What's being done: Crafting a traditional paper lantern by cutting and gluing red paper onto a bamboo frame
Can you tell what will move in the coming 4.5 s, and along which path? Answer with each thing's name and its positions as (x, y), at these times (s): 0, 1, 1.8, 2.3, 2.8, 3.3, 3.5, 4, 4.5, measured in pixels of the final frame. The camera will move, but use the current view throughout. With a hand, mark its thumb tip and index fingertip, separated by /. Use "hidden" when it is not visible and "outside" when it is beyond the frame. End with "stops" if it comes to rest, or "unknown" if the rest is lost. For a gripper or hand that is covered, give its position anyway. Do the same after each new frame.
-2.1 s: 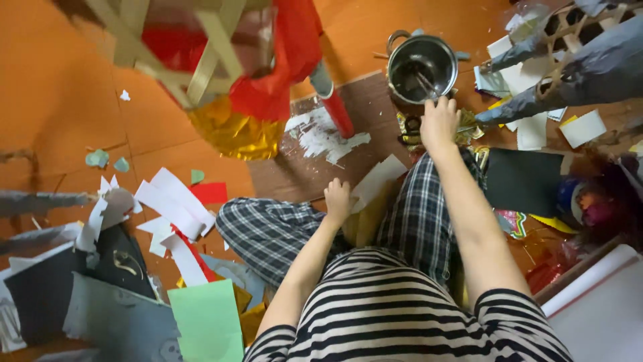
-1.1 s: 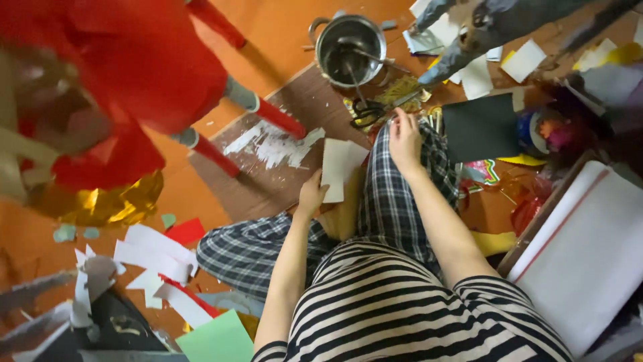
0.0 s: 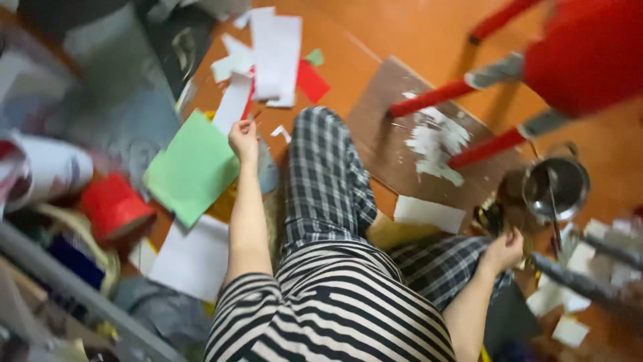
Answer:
red paper strip with white back: (235, 101) (252, 70) (331, 65) (423, 159) (415, 168) (413, 177) (412, 180) (410, 170) (414, 136)
left hand: (253, 117)/(250, 115) (255, 68)/(247, 56) (346, 98)/(366, 88) (465, 163)/(469, 171) (458, 154)/(467, 138) (462, 164)/(480, 140) (461, 175)/(481, 151) (471, 157)/(488, 141) (454, 85)/(477, 78)
right hand: (509, 232)/(515, 225) (505, 241)/(508, 237) (412, 174)/(435, 144) (492, 190)/(495, 182) (412, 226)/(412, 223) (479, 217)/(458, 208) (545, 183)/(506, 155) (480, 190)/(464, 187) (437, 178)/(453, 150)

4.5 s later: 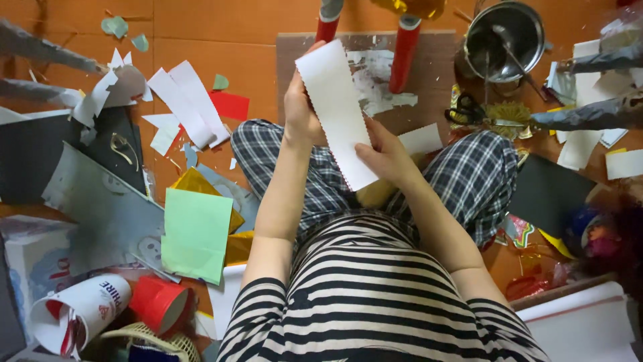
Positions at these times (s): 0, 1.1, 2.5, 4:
black-handled scissors: (474, 115) (473, 100) (419, 169) (395, 154)
red paper strip with white back: (337, 113) (337, 125) (375, 106) (374, 126)
left hand: (309, 66)/(324, 46) (317, 93)/(310, 76) (376, 104)/(374, 84) (358, 121)/(368, 125)
right hand: (359, 151)/(357, 116) (460, 87)/(488, 94) (409, 219)/(413, 163) (385, 145)/(393, 122)

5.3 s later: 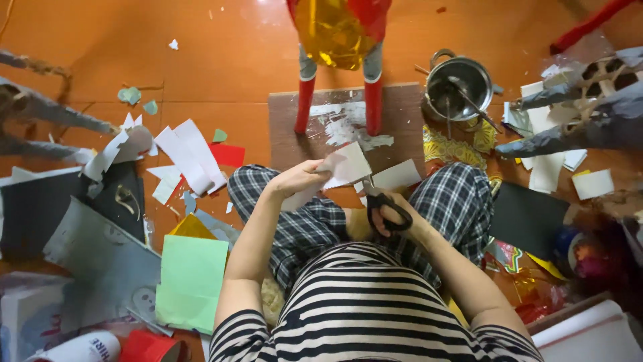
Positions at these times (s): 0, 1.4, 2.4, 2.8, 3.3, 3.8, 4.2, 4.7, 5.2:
thin glue brush: (448, 117) (474, 122) (388, 193) (351, 159) (334, 172) (350, 205) (355, 206) (337, 141) (345, 140)
black-handled scissors: (377, 201) (425, 137) stops
red paper strip with white back: (337, 169) (361, 196) (346, 162) (339, 166) (337, 161) (341, 158) stops
left hand: (328, 173)/(335, 169) (368, 182)/(365, 175) (344, 160)/(341, 159) (337, 169)/(333, 168) (337, 184)/(338, 181) (333, 174)/(335, 175) (334, 169)/(333, 169) stops
right hand: (383, 201)/(377, 213) (456, 139)/(464, 127) (395, 206)/(393, 195) (377, 178)/(366, 166) (362, 192)/(360, 181) (374, 233)/(370, 222) (379, 230)/(376, 224) (352, 162)/(345, 152) (365, 166)/(355, 154)

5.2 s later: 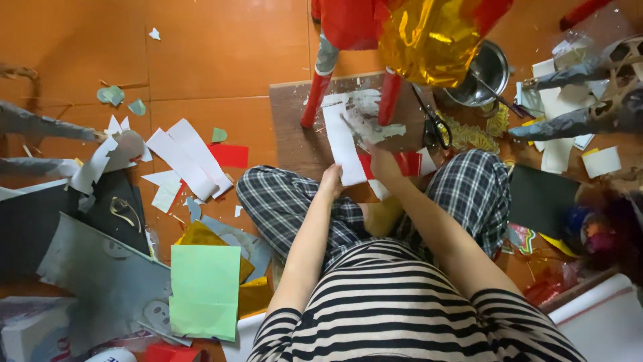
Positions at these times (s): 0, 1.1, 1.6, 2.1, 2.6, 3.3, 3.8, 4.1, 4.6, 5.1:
thin glue brush: (354, 131) (480, 81) (493, 95) stops
red paper strip with white back: (344, 144) (355, 143) (377, 145) (409, 133) hidden outside outside hidden hidden hidden
left hand: (342, 162)/(343, 159) (348, 142)/(349, 142) (369, 160)/(371, 139) (317, 143)/(312, 140) unknown
right hand: (374, 156)/(362, 143) (470, 108)/(481, 86) (401, 146)/(398, 143) (545, 126)/(552, 126) unknown

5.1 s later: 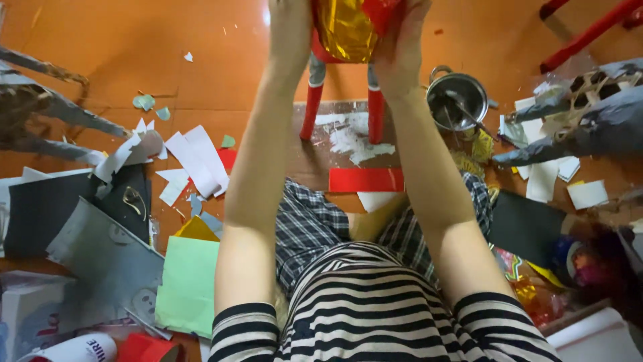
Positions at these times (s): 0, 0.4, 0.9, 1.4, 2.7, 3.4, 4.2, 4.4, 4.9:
thin glue brush: (462, 121) (462, 121) (462, 121) (462, 121) (401, 164) (362, 199) (357, 147) (348, 143) (351, 152)
red paper strip with white back: (366, 180) (366, 180) (382, 186) (375, 165) (355, 158) (351, 159) (350, 162) stops
left hand: outside (332, 157)/(320, 149) (356, 192)/(345, 189) (372, 192)/(368, 167) (352, 179)/(349, 177) (348, 181)/(350, 182) (349, 184)/(350, 185) (352, 181)/(351, 184) (346, 186)/(353, 184)
right hand: (422, 12)/outside (386, 164)/(390, 163) (359, 208)/(364, 186) (377, 180)/(378, 181) (421, 192)/(415, 183) (385, 225)/(377, 214) (377, 177)/(370, 167) (366, 170)/(360, 153) (371, 180)/(365, 161)

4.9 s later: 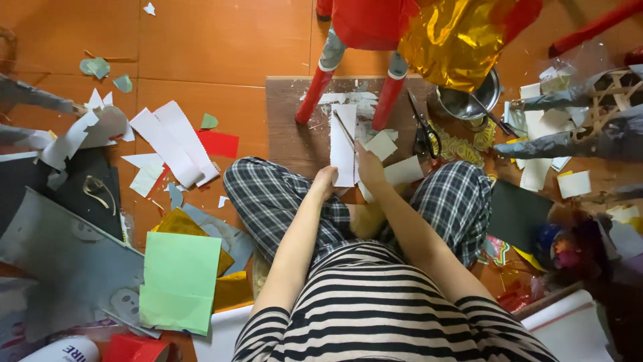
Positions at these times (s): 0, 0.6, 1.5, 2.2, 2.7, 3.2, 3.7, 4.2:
thin glue brush: (346, 132) (345, 140) hidden (470, 119) hidden hidden hidden hidden
red paper strip with white back: (343, 145) (342, 145) (339, 138) (356, 145) (389, 107) outside outside outside
left hand: (336, 165)/(342, 163) (342, 165)/(339, 164) (338, 157)/(333, 158) (343, 142)/(351, 149) (307, 116)/(307, 116) unknown
right hand: (363, 160)/(358, 139) (361, 167)/(354, 150) (389, 210)/(378, 196) (368, 152)/(370, 151) (508, 99)/(501, 99) unknown

